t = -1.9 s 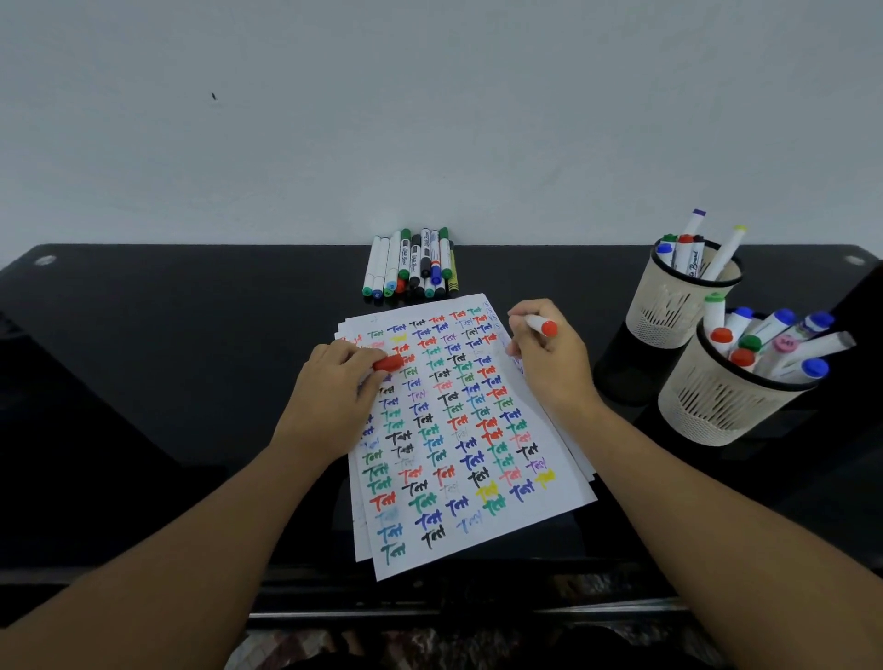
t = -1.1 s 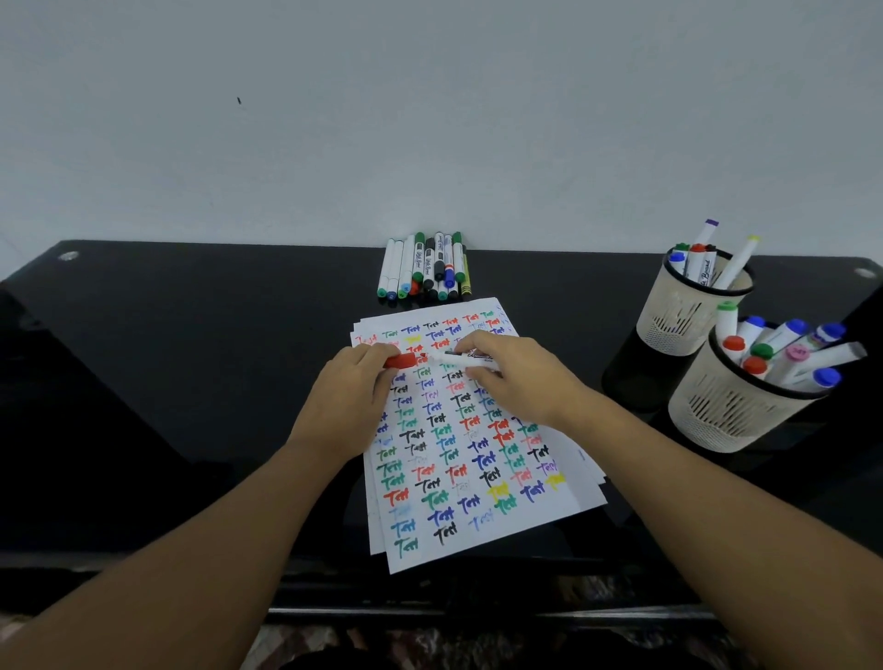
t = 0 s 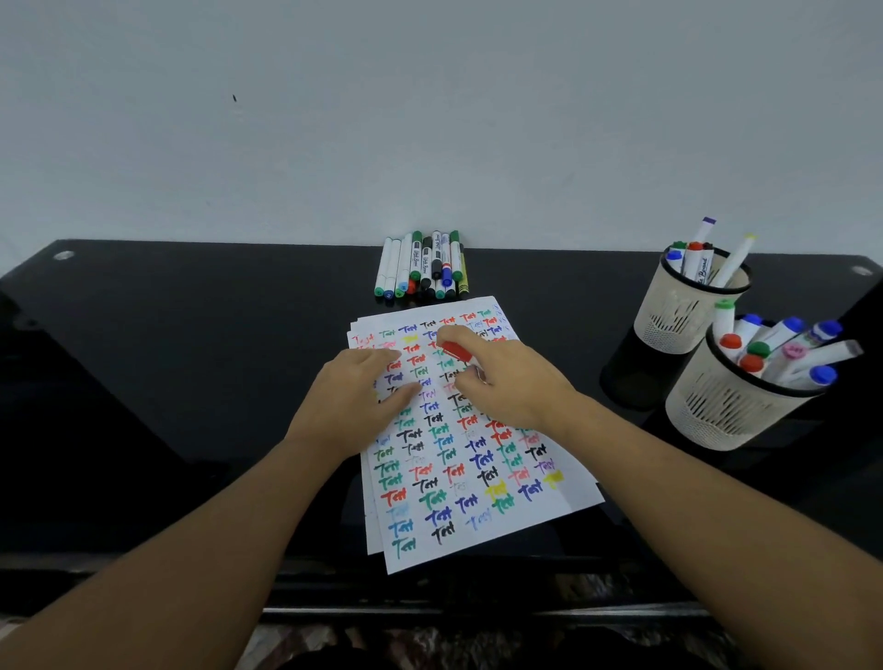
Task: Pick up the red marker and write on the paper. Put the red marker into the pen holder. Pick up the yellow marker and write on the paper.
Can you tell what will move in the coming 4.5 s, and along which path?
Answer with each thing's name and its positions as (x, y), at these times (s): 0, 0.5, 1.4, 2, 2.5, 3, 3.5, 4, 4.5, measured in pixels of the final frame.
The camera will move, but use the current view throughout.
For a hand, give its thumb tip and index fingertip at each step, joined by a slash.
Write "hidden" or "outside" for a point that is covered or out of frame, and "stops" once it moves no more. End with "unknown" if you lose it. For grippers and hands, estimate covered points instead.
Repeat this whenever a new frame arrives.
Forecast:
white marker with red end: (469, 361) (491, 323) (742, 214) (711, 244) (687, 267) stops
red marker cap: (455, 351) (453, 345) (707, 257) hidden hidden hidden hidden hidden hidden
yellow marker: (464, 271) (464, 271) (464, 271) (464, 271) (464, 271) (464, 271) (477, 265) (490, 273) (449, 329)
left hand: (416, 382)/(396, 345) (414, 379)/(394, 345) (425, 393)/(401, 354) (429, 395)/(401, 354) (433, 395)/(408, 347) (430, 393)/(408, 349) (429, 390)/(408, 348) (428, 390)/(409, 348) (411, 368)/(383, 309)
right hand: (460, 367)/(436, 331) (499, 355)/(483, 317) (726, 216)/(746, 213) (631, 221)/(634, 231) (474, 311)/(461, 290) (466, 287)/(460, 283) (462, 282)/(469, 276) (489, 279)/(493, 273) (466, 330)/(456, 323)

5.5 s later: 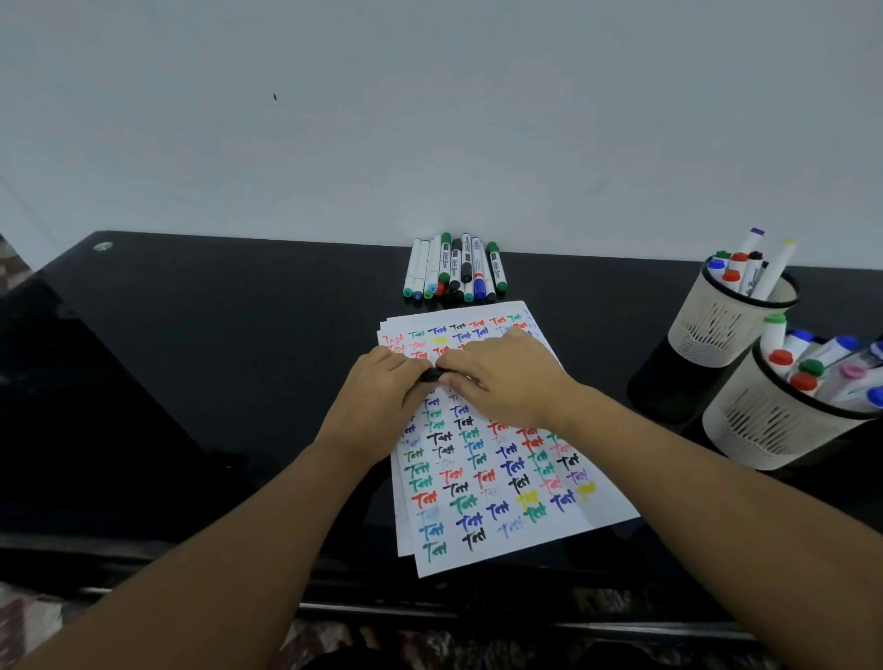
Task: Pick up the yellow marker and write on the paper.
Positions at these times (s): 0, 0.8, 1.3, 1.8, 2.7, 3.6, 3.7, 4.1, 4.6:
yellow marker: (444, 373) (527, 374) (578, 339) (597, 341) stops
black marker cap: (429, 374) (428, 371) (429, 350) stops
left hand: (430, 380)/(426, 372) (432, 379)/(422, 350) (480, 416)/(472, 350) (481, 415)/(470, 361) (482, 416)/(469, 362) (481, 417)/(468, 363) (482, 417)/(469, 362) (481, 416)/(468, 362) (472, 403)/(462, 357)
right hand: (442, 369)/(445, 374) (524, 340)/(496, 341) (554, 332)/(541, 338) (561, 337)/(561, 344) (552, 341)/(553, 353) (556, 341)/(554, 353) stops

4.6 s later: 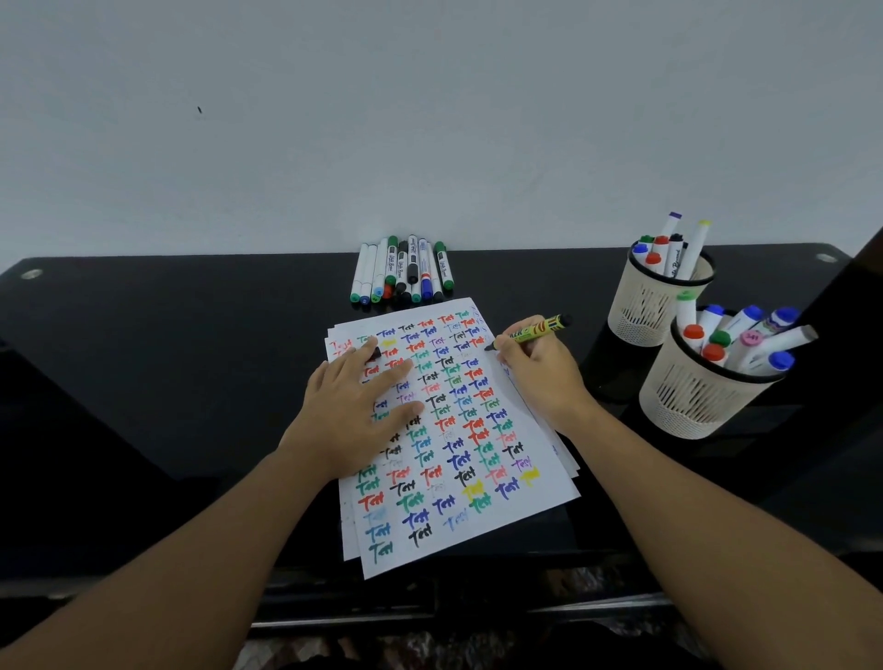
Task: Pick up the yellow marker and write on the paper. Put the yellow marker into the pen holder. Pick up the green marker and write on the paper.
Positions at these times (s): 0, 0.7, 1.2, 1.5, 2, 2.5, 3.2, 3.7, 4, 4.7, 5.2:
yellow marker: (531, 332) (479, 361) (427, 361) (424, 363) (402, 379) (478, 362) (555, 362) (529, 366) (512, 369) stops
black marker cap: (374, 355) (363, 362) (367, 359) (374, 362) (388, 369) (472, 340) (529, 345) hidden hidden hidden hidden
green marker cap: (440, 247) (440, 247) (440, 247) (440, 247) (440, 247) (440, 247) (440, 247) (440, 247) (440, 247) (439, 254) (424, 261)
left hand: (417, 402)/(408, 358) (362, 366)/(351, 348) (356, 366)/(363, 349) (363, 368)/(368, 348) (376, 381)/(380, 348) (405, 388)/(373, 350) (411, 398)/(389, 363) (407, 380)/(384, 344) (403, 379)/(382, 337) (402, 379)/(383, 338) (398, 372)/(376, 331)
right hand: (500, 333)/(502, 347) (485, 331)/(461, 309) (436, 361)/(427, 348) (433, 364)/(422, 347) (415, 372)/(397, 343) (475, 361)/(457, 328) (535, 357)/(540, 340) (508, 333)/(510, 307) (468, 306)/(457, 286) (455, 288)/(451, 285) (474, 275)/(476, 261)

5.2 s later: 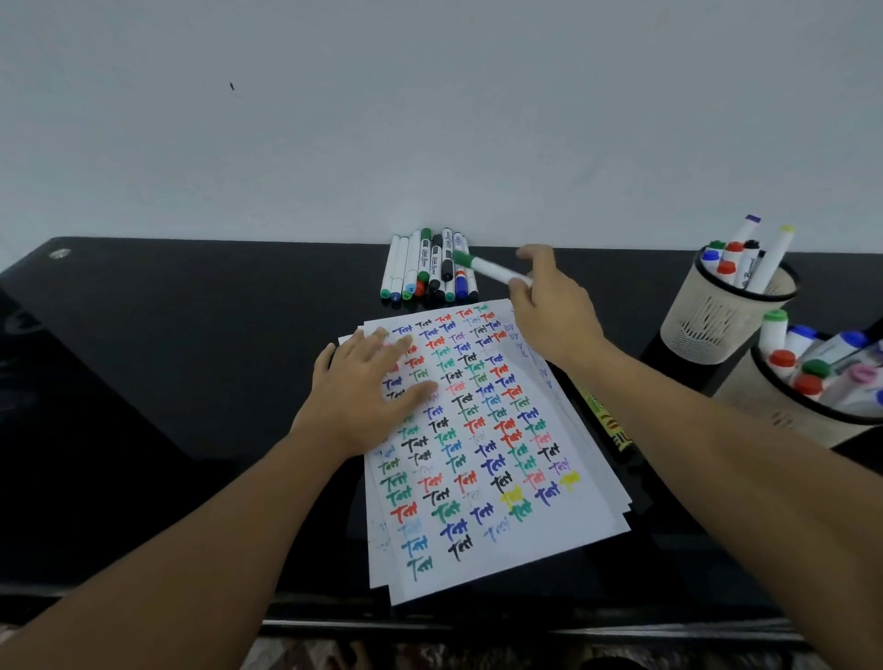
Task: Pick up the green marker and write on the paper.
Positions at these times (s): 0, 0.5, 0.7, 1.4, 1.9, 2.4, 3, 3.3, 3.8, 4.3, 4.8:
white marker with green end: (494, 271) (453, 361) (438, 364) (477, 344) (541, 350) (571, 346) (558, 327) (550, 329) (555, 328) stops
green marker cap: (464, 258) (415, 362) stops
left hand: (433, 380)/(408, 332) (404, 371)/(401, 350) (404, 374)/(405, 350) (407, 376)/(401, 357) (427, 391)/(429, 323) (432, 398)/(436, 366) (428, 392)/(433, 365) (437, 399)/(435, 367) stops
right hand: (518, 276)/(520, 260) (473, 361)/(460, 343) (428, 373)/(425, 351) (476, 351)/(456, 335) (523, 340)/(521, 340) (530, 344)/(531, 356) (521, 328)/(523, 337) (514, 332)/(518, 338) (518, 332)/(522, 341) stops

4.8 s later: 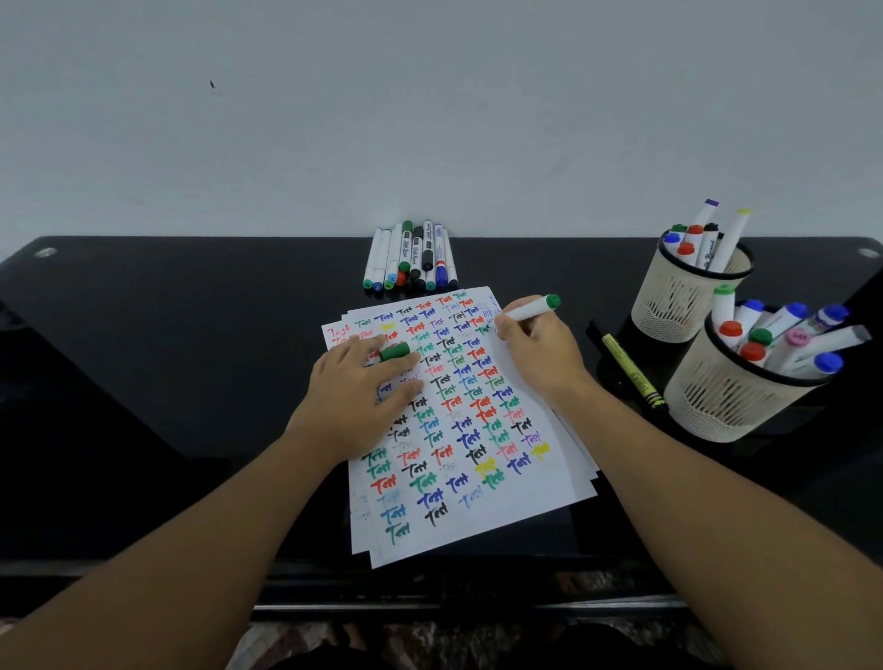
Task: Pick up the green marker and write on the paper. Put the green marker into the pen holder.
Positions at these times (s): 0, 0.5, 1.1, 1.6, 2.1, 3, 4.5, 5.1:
white marker with green end: (531, 308) (532, 310) (499, 328) (456, 347) (438, 361) (490, 348) (673, 175) (777, 185)
green marker cap: (395, 351) (399, 355) (398, 352) (392, 356) (400, 362) (475, 327) (629, 220) (717, 240)
left hand: (417, 377)/(413, 350) (405, 374)/(406, 341) (383, 372)/(402, 359) (383, 363)/(382, 323) (390, 368)/(398, 342) (425, 384)/(394, 335) (427, 393)/(397, 346) (426, 391)/(397, 347)
right hand: (499, 313)/(501, 321) (502, 313)/(503, 317) (503, 321)/(477, 293) (460, 351)/(447, 336) (441, 361)/(429, 344) (471, 351)/(457, 311) (654, 180)/(669, 182) (750, 196)/(766, 199)

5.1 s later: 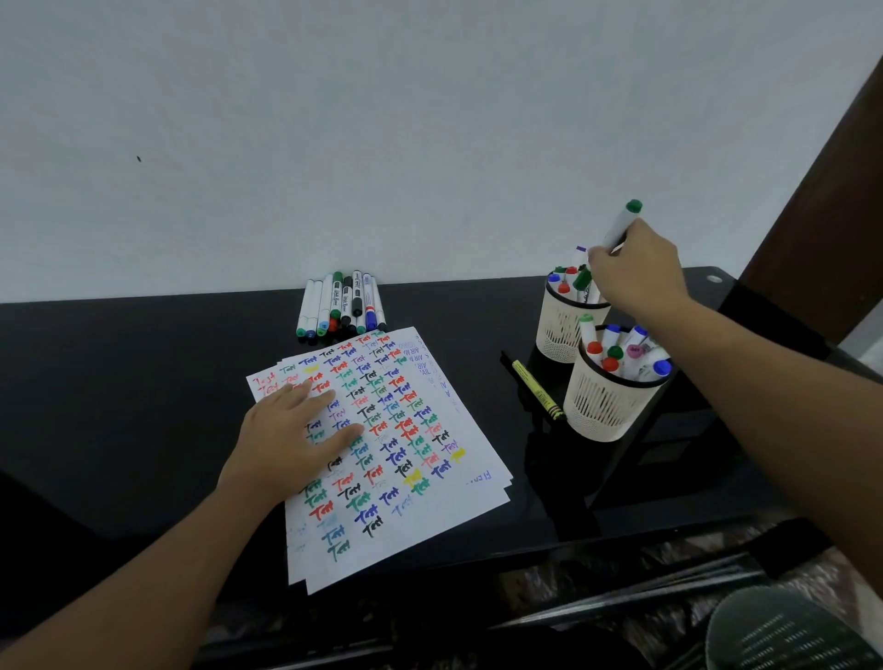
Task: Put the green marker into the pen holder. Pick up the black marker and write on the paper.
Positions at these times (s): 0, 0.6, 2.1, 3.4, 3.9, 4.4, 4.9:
white marker with green end: (613, 238) hidden (572, 295) stops
white marker with black end: (378, 304) (378, 304) (395, 300) (360, 404) (387, 380) (452, 342) (465, 357)
white cap with black tip: hidden hidden (385, 297) (354, 405) (343, 399) (336, 407) (338, 405)
left hand: (357, 426)/(330, 389) (359, 427)/(331, 388) (359, 424)/(345, 387) (343, 413)/(336, 375) (330, 407)/(330, 385) (337, 410)/(334, 377) (336, 412)/(337, 388)
right hand: (598, 246)/(611, 247) (543, 247)/(551, 248) (398, 305)/(397, 294) (359, 402)/(356, 387) (392, 385)/(381, 374) (428, 340)/(429, 340) (429, 359)/(432, 364)

